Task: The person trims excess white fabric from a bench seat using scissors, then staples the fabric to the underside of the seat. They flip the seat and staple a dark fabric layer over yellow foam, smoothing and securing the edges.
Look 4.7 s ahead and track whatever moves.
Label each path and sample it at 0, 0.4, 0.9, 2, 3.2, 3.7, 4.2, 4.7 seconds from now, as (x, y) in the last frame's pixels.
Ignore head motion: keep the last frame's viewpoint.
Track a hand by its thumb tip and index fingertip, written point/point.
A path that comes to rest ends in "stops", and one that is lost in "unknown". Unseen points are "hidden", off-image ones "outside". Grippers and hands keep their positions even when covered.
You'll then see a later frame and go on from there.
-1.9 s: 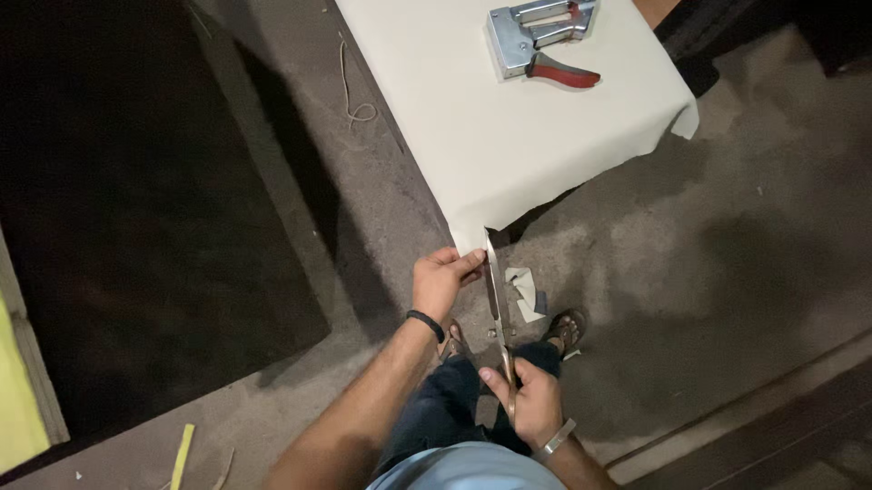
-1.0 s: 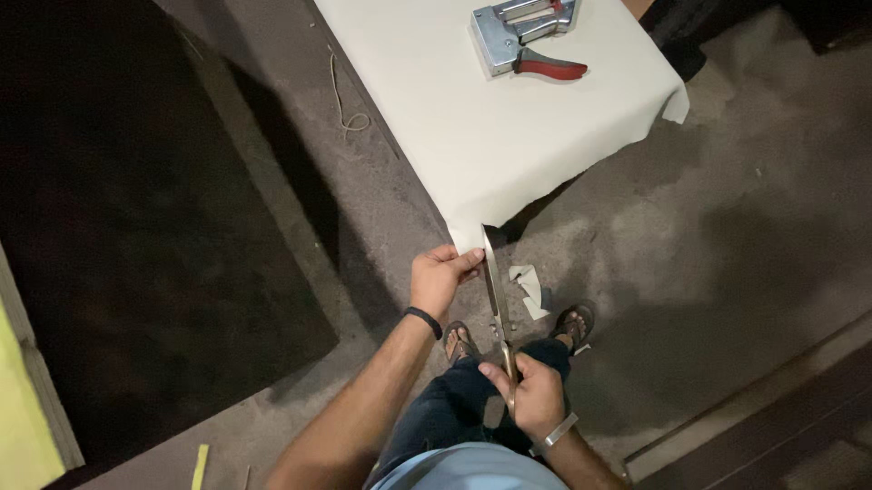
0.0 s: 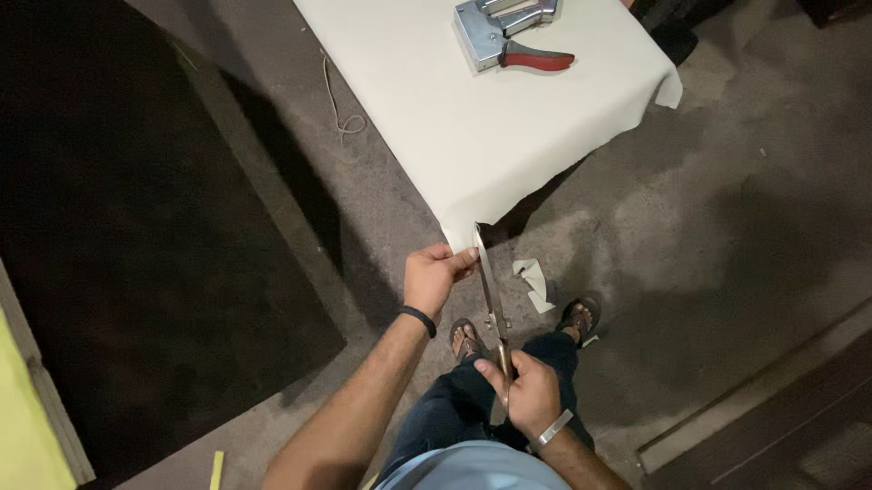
large metal scissors with brass handles: (497, 324) (501, 324) (529, 331) (524, 180) (476, 184) (526, 197) (517, 305) (458, 315)
left hand: (472, 250)/(474, 253) (477, 251)/(477, 255) (488, 241)/(468, 229) (384, 217)/(377, 212) (399, 243)/(381, 255) (408, 253)/(383, 246) (390, 229)/(401, 232) (407, 251)/(414, 256)
right hand: (478, 362)/(502, 377) (482, 363)/(503, 376) (519, 372)/(537, 389) (559, 190)/(604, 181) (524, 216)/(560, 173) (575, 220)/(603, 198) (539, 354)/(565, 348) (463, 366)/(491, 375)

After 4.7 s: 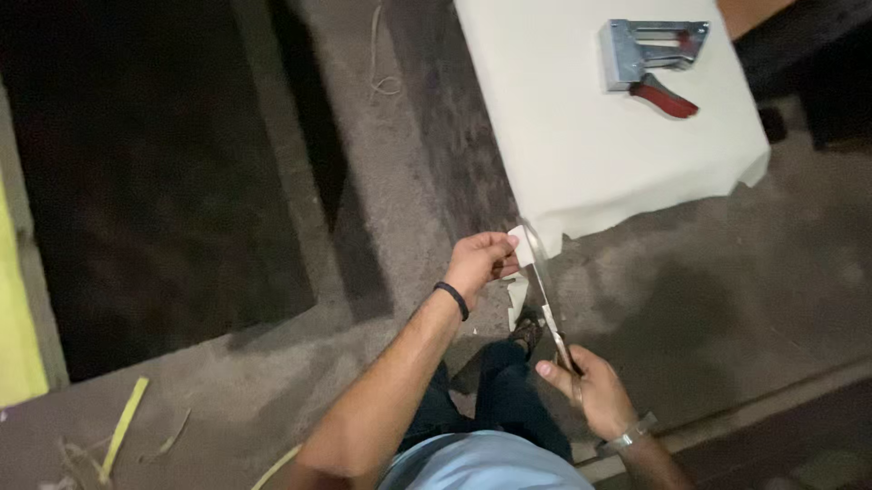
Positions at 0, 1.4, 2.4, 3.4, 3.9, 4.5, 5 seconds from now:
large metal scissors with brass handles: (550, 317) (552, 320) (629, 80) (629, 54) stops
silver staple gun with red handle: (650, 60) (650, 60) (650, 60) (633, 274) (574, 257) (560, 261) (616, 305)
left hand: (511, 241)/(514, 247) (507, 271)/(508, 272) (621, 224)/(607, 162) (610, 226)/(634, 178) (572, 234)/(639, 176) (541, 259)/(638, 180) (700, 205)/(730, 161)
right hand: (539, 364)/(558, 379) (544, 374)/(567, 393) (605, 130)/(623, 149) (627, 303)/(618, 277) (579, 265)/(588, 248) (562, 268)/(571, 256) (642, 315)/(632, 283)

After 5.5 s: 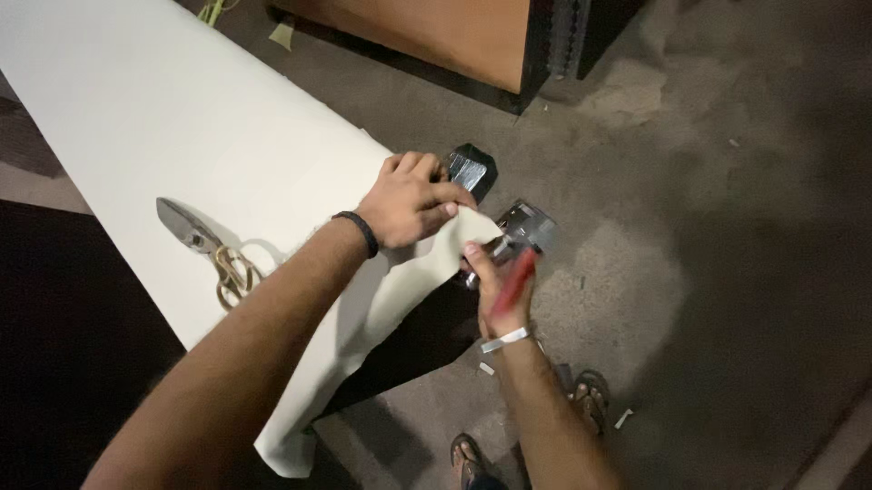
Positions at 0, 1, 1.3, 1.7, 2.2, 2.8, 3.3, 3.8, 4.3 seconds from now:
silver staple gun with red handle: (514, 249) (505, 235) (508, 273) (484, 264) (485, 265) (468, 289) (465, 282) (446, 315) (422, 335)
left hand: (454, 213)/(470, 205) (454, 230)/(438, 172) (457, 234)/(438, 176) (454, 235)/(437, 178) (446, 211)/(434, 171) (383, 277)/(380, 224) (395, 311)/(416, 241) (397, 312)/(417, 240) (391, 323)/(415, 242)
right hand: (469, 245)/(486, 230) (462, 227)/(476, 218) (476, 314)/(491, 261) (485, 293)/(482, 257) (495, 297)/(484, 275) (479, 321)/(457, 288) (469, 309)/(463, 295) (461, 339)/(448, 308) (441, 358)/(426, 329)

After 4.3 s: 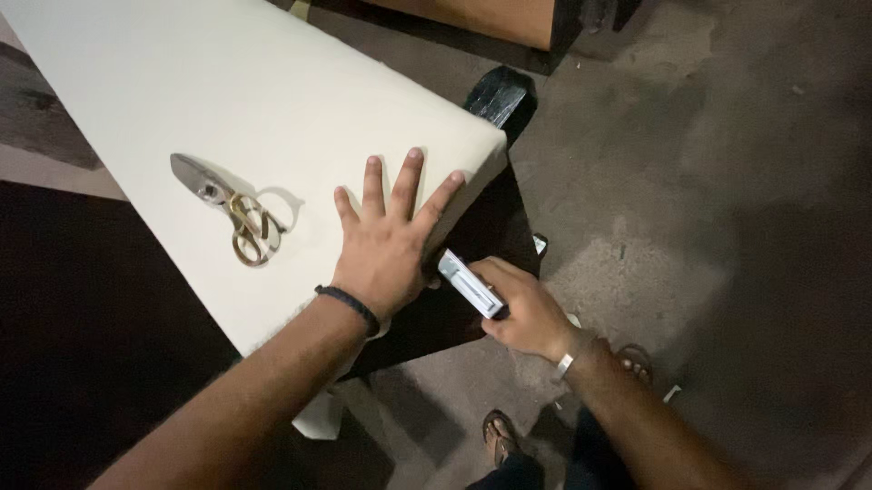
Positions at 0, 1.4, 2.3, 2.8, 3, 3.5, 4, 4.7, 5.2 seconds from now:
silver staple gun with red handle: (471, 284) (453, 300) (425, 326) (412, 345) (404, 370) (404, 370) (415, 358) (328, 251) (305, 248)
left hand: (434, 275)/(460, 176) (393, 307)/(392, 226) (398, 336)/(383, 235) (342, 297)/(348, 239) (328, 295)/(340, 244) (325, 292)/(340, 244) (318, 289)/(333, 243) (309, 381)/(295, 330) (333, 381)/(327, 357)
right hand: (491, 314)/(474, 281) (462, 315)/(462, 306) (442, 341)/(440, 322) (426, 356)/(428, 342) (428, 387)/(414, 350) (421, 381)/(412, 350) (422, 381)/(417, 326) (366, 303)/(355, 222) (369, 360)/(381, 364)

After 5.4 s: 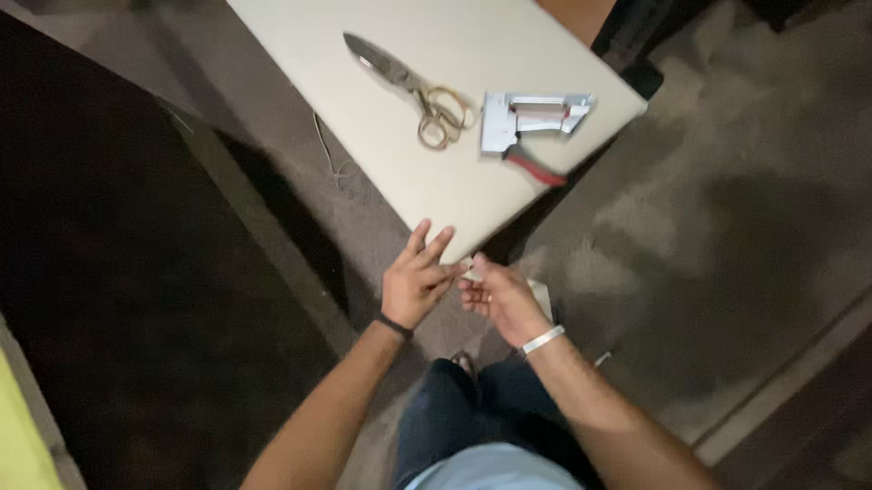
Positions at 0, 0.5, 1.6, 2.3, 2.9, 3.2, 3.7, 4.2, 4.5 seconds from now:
silver staple gun with red handle: (530, 127) (530, 127) (530, 127) (530, 127) (530, 127) (530, 127) (530, 127) (510, 224) (516, 401)
left hand: (449, 277)/(462, 263) (453, 299)/(458, 291) (443, 311)/(451, 305) (441, 305)/(466, 251) (445, 305)/(465, 293) (427, 303)/(444, 300) (440, 349)/(454, 326) (438, 357)/(445, 340) (443, 351)/(437, 324)
right hand: (480, 259)/(468, 271) (478, 288)/(472, 290) (473, 299)/(462, 300) (465, 286)/(446, 291) (460, 298)/(450, 293) (462, 295)/(453, 284) (519, 330)/(519, 319) (481, 263)/(520, 220) (505, 408)/(510, 408)

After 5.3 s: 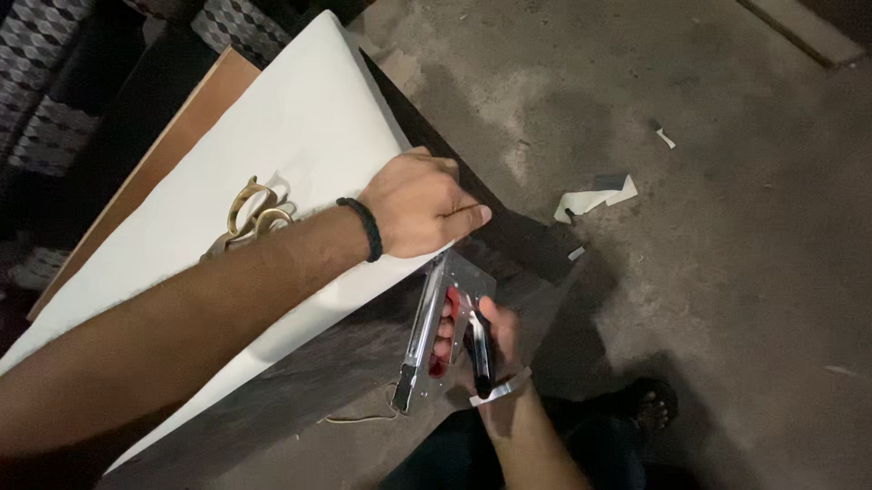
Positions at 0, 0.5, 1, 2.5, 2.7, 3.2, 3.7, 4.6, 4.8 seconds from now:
silver staple gun with red handle: (443, 327) (444, 328) (443, 314) (453, 313) (472, 288) (484, 205) (503, 225) (582, 54) (557, 20)
left hand: (486, 216)/(448, 234) (484, 217)/(443, 231) (469, 186)/(474, 195) (417, 160)/(429, 143) (397, 149)/(391, 111) (391, 155)/(385, 122) (383, 159)/(372, 128) (338, 47)/(297, 29) (324, 54)/(287, 37)
right hand: (489, 299)/(446, 310) (473, 282)/(459, 315) (488, 297)/(450, 309) (468, 289)/(467, 306) (500, 318)/(466, 296) (513, 242)/(489, 250) (519, 272)/(509, 252) (617, 105)/(605, 105) (588, 52)/(580, 62)

